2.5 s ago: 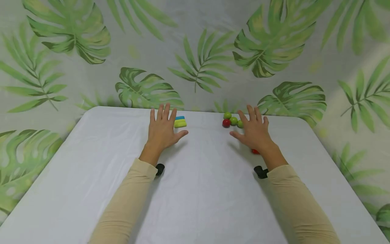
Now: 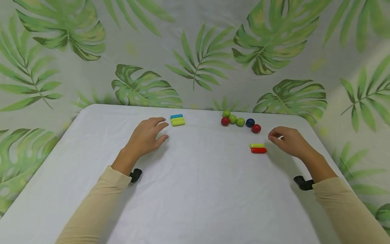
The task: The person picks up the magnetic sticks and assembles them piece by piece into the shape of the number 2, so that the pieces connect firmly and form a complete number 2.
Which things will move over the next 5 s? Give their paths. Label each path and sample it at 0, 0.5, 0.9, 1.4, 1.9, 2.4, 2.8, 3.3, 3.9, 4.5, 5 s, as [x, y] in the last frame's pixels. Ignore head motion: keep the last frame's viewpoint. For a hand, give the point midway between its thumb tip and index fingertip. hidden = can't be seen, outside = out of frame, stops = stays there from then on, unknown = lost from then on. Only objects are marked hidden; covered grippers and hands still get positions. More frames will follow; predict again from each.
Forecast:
yellow magnetic stick: [179, 123] [179, 123] [179, 123] [179, 123] [180, 124] [193, 130] [200, 135] [203, 137] stops
left hand: [171, 131] [182, 131] [195, 133] [184, 126] [182, 125] [194, 129] [204, 135] [207, 137] stops
right hand: [271, 138] [260, 134] [246, 125] [241, 124] [241, 125] [249, 129] [256, 131] [253, 128] [243, 120] [243, 122] [243, 123]

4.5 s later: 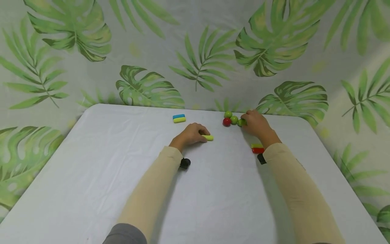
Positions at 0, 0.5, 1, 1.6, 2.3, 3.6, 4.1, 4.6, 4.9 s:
green magnetic ball: [242, 123] [243, 125] [235, 130] [227, 136] [224, 138] stops
right hand: [244, 122] [244, 124] [235, 130] [228, 136] stops

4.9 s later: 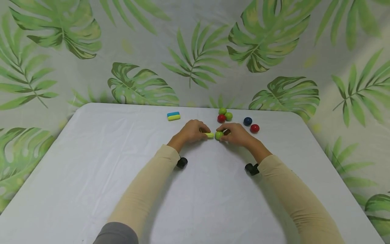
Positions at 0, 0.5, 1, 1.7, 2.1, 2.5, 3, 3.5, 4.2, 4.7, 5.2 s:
red magnetic ball: [221, 118] [221, 118] [221, 118] [221, 118] [221, 118] [221, 118] [221, 122] [220, 124] [205, 125] [193, 121] [173, 135]
left hand: [211, 135] [212, 135] [213, 135] [213, 128] [216, 121] [221, 118] [223, 120] [222, 123] [210, 126] [198, 122] [179, 136]

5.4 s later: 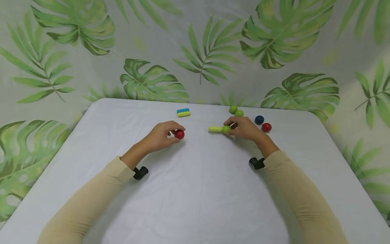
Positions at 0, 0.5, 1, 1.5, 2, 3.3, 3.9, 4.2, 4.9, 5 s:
red magnetic ball: [180, 134] [184, 132] [191, 130] [196, 130] [200, 130] stops
left hand: [185, 135] [189, 132] [196, 131] [200, 130] [204, 131] stops
right hand: [228, 130] [227, 131] [227, 131] [226, 131] [226, 131] [226, 131] [226, 131] [228, 130] [280, 148] [283, 150]

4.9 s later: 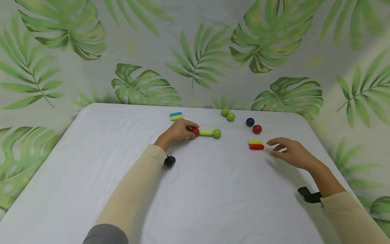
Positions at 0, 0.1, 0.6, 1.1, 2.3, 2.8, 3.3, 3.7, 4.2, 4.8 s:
red magnetic stick: [257, 147] [257, 147] [257, 147] [257, 147] [256, 159] [254, 151] [240, 150] [228, 146] [223, 143] [221, 142]
right hand: [270, 148] [272, 150] [268, 150] [261, 148] [256, 159] [254, 149] [239, 148] [228, 143] [224, 141] [223, 140]

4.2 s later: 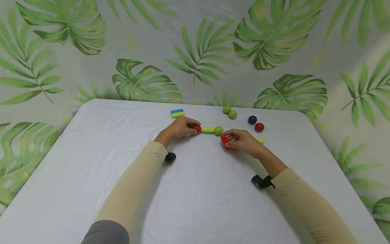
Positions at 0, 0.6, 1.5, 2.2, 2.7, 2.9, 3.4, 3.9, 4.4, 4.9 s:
left hand: [201, 129] [201, 128] [202, 129] [215, 130] [222, 130] stops
right hand: [226, 139] [224, 138] [223, 137] [225, 137] [225, 137] [225, 137] [226, 138] [226, 138] [237, 132] [264, 126]

